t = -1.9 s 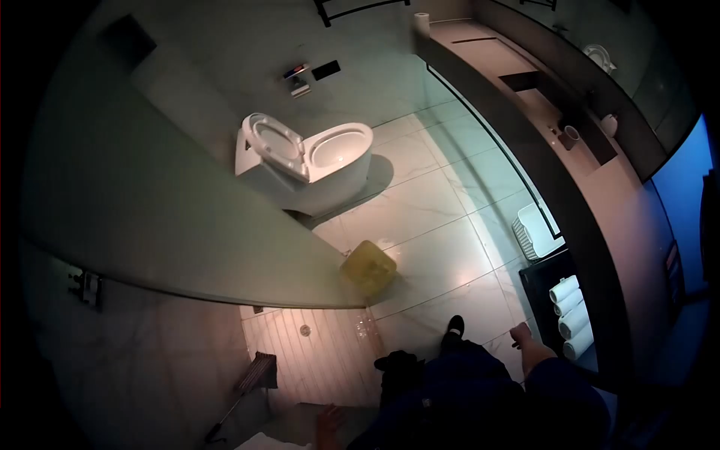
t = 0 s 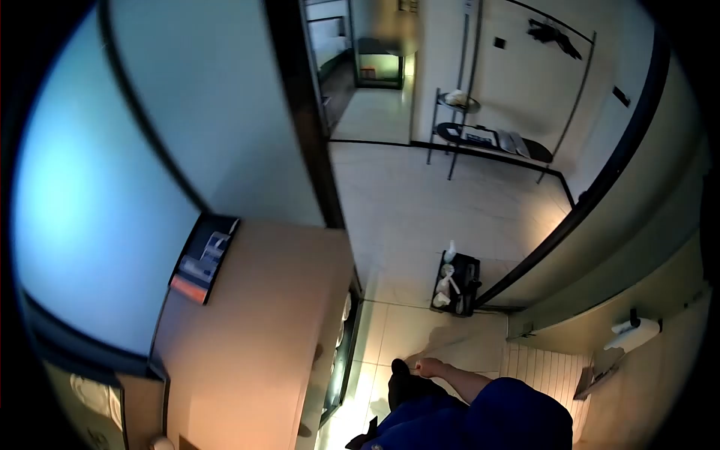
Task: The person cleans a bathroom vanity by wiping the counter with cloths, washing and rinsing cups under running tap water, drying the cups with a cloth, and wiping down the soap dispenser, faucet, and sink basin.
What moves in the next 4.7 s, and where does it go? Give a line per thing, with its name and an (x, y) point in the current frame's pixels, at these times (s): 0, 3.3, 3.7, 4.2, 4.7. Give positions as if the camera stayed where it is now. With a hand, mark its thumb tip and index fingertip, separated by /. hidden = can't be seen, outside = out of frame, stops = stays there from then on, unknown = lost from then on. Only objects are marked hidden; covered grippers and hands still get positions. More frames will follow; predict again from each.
blue cloth: hidden (573, 219) (575, 203) (519, 163) (418, 178)
bundle of brown and white cloths: hidden (555, 167) (554, 164) (540, 166) (467, 185)

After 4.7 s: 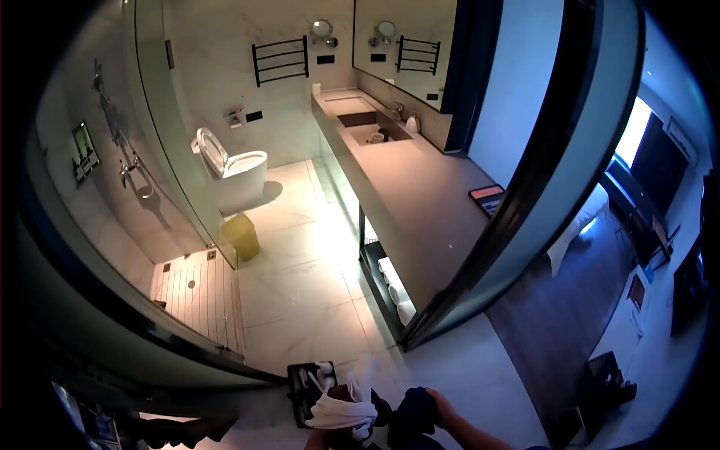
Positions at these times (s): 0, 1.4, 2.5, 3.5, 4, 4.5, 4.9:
blue cloth: (414, 413) (412, 149) (436, 172) (394, 205) (354, 144) (333, 119) (336, 121)
bundle of brown and white cloths: (344, 407) (325, 165) (372, 167) (428, 163) stops
left hand: (361, 407)/(361, 398) (345, 148)/(347, 146) (383, 151)/(384, 150) (423, 152)/(434, 153) (340, 120)/(341, 117) (326, 108)/(324, 110) (336, 113)/(335, 110)
right hand: (426, 389)/(413, 393) (395, 139)/(406, 137) (425, 159)/(434, 159) (376, 186)/(389, 190) (340, 133)/(349, 130) (330, 108)/(331, 110) (389, 99)/(387, 101)

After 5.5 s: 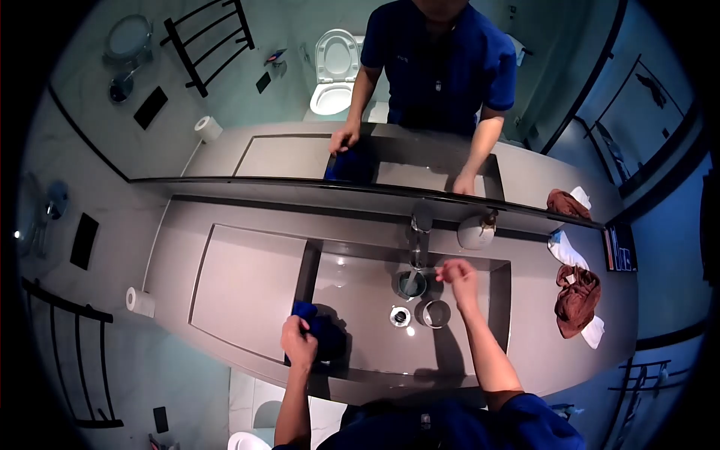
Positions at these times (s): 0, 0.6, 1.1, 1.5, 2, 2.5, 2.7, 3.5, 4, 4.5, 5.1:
blue cloth: (319, 332) (345, 302) stops
dark green cup: (412, 286) (403, 286) (402, 286) (399, 285) (401, 288) (398, 287) (401, 289) (395, 286) (405, 294) (387, 280) (349, 223)
white cup: (435, 314) (435, 314) (435, 314) (435, 314) (435, 314) (435, 314) (435, 314) (435, 314) (435, 314) (435, 314) (408, 292)
left hand: (302, 333)/(303, 328) (400, 290)/(381, 277) (402, 287)/(404, 301) (410, 285)/(398, 269) (381, 275)/(392, 275) (400, 272)/(391, 263) (394, 268)/(395, 272) (396, 269)/(389, 267) (397, 274)/(411, 281) (401, 282)/(387, 259) (366, 223)/(349, 199)
right hand: (447, 264)/(442, 264) (414, 285)/(418, 285) (413, 287)/(421, 265) (409, 285)/(400, 274) (416, 284)/(414, 276) (400, 281)/(395, 280) (411, 284)/(411, 280) (402, 280)/(403, 279) (413, 283)/(411, 277) (430, 298)/(437, 283) (422, 288)/(421, 284)

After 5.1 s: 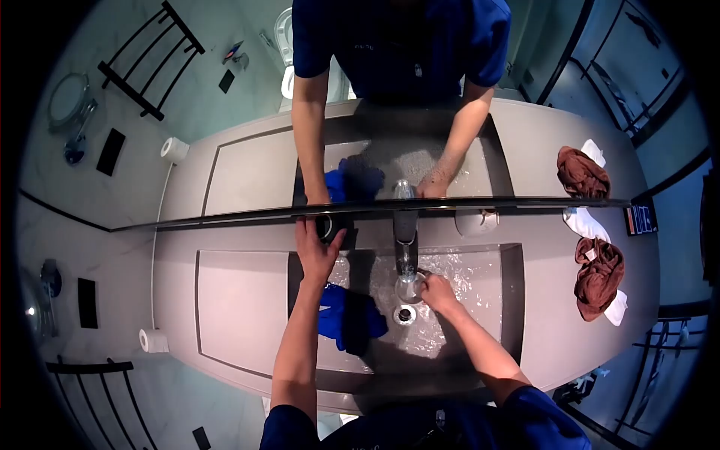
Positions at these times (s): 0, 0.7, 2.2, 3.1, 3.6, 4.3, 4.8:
white cup: (409, 288) (396, 292) (395, 299) (397, 293) (411, 296) (397, 290) (396, 290)
left hand: (342, 231)/(316, 208) (398, 297)/(393, 290) (379, 279)/(387, 281) (406, 283)/(387, 270) (393, 280)/(415, 280) (393, 289)/(388, 277) (409, 294)/(383, 277)
right hand: (423, 286)/(422, 280) (406, 291)/(411, 272) (395, 294)/(391, 286) (417, 278)/(406, 281) (401, 316)/(404, 310) (406, 284)/(401, 292) (424, 283)/(434, 251)

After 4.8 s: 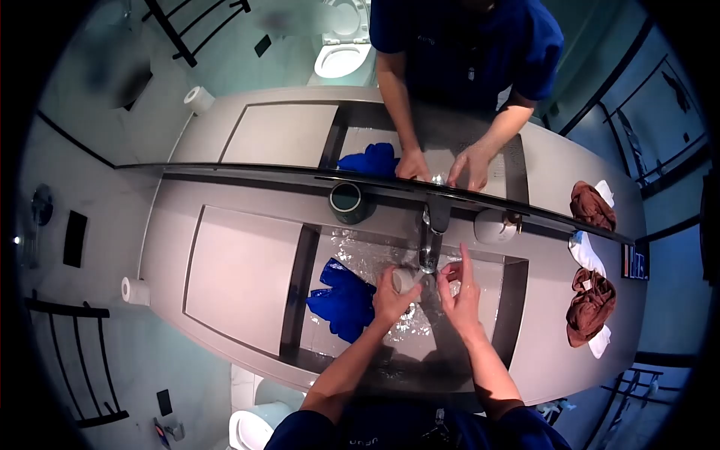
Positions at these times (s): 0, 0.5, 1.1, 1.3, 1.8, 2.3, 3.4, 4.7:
blue cloth: (342, 300) (342, 300) (342, 300) (342, 300) (342, 300) (344, 295) (407, 283) (409, 280)
white cup: (405, 281) (407, 291) (427, 325) (442, 330) (443, 320) (532, 264) (536, 243) (536, 243)
left hand: (418, 288)/(394, 266) (417, 302)/(399, 272) (424, 347)/(439, 312) (443, 348)/(455, 314) (444, 344)/(453, 312) (383, 321)/(376, 302) (370, 282)/(377, 280) (364, 269)/(362, 260)
right hand: (442, 276)/(459, 247) (451, 255)/(468, 220) (425, 353)/(446, 309) (436, 346)/(461, 312) (429, 342)/(453, 309) (514, 269)/(550, 259) (446, 282)/(441, 280) (490, 290)/(488, 279)

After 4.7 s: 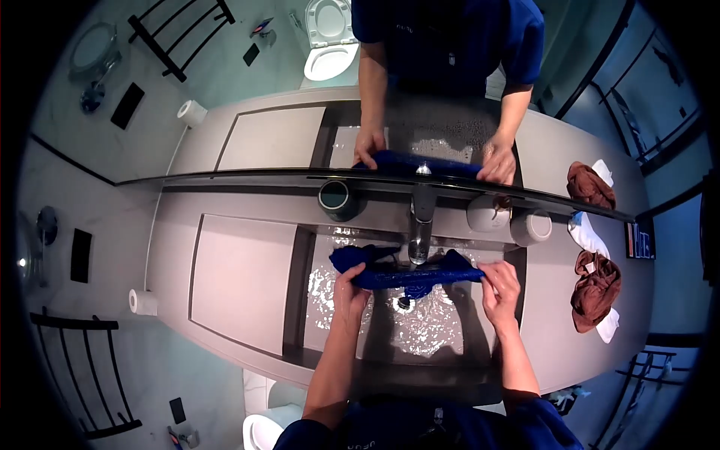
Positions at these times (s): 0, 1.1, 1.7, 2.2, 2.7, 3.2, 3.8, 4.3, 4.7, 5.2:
blue cloth: (407, 273) (423, 303) (408, 277) (412, 272) (415, 294) (413, 285) (387, 314) (411, 273) (394, 292) (402, 278)
left hand: (358, 265)/(356, 256) (379, 283)/(376, 265) (351, 295)/(351, 285) (343, 276)/(344, 262) (363, 335)/(366, 324) (371, 271)/(362, 255) (369, 277)/(397, 289) (373, 267)/(380, 268) (395, 267)/(405, 271) (430, 307)/(433, 271)
right hand: (485, 277)/(481, 267) (471, 295)/(481, 287) (398, 303)/(403, 287) (498, 272)/(491, 259) (454, 342)/(450, 336) (443, 290)/(449, 267) (396, 328)/(389, 320) (446, 260)/(455, 250) (393, 301)/(398, 277) (421, 252)/(428, 219)

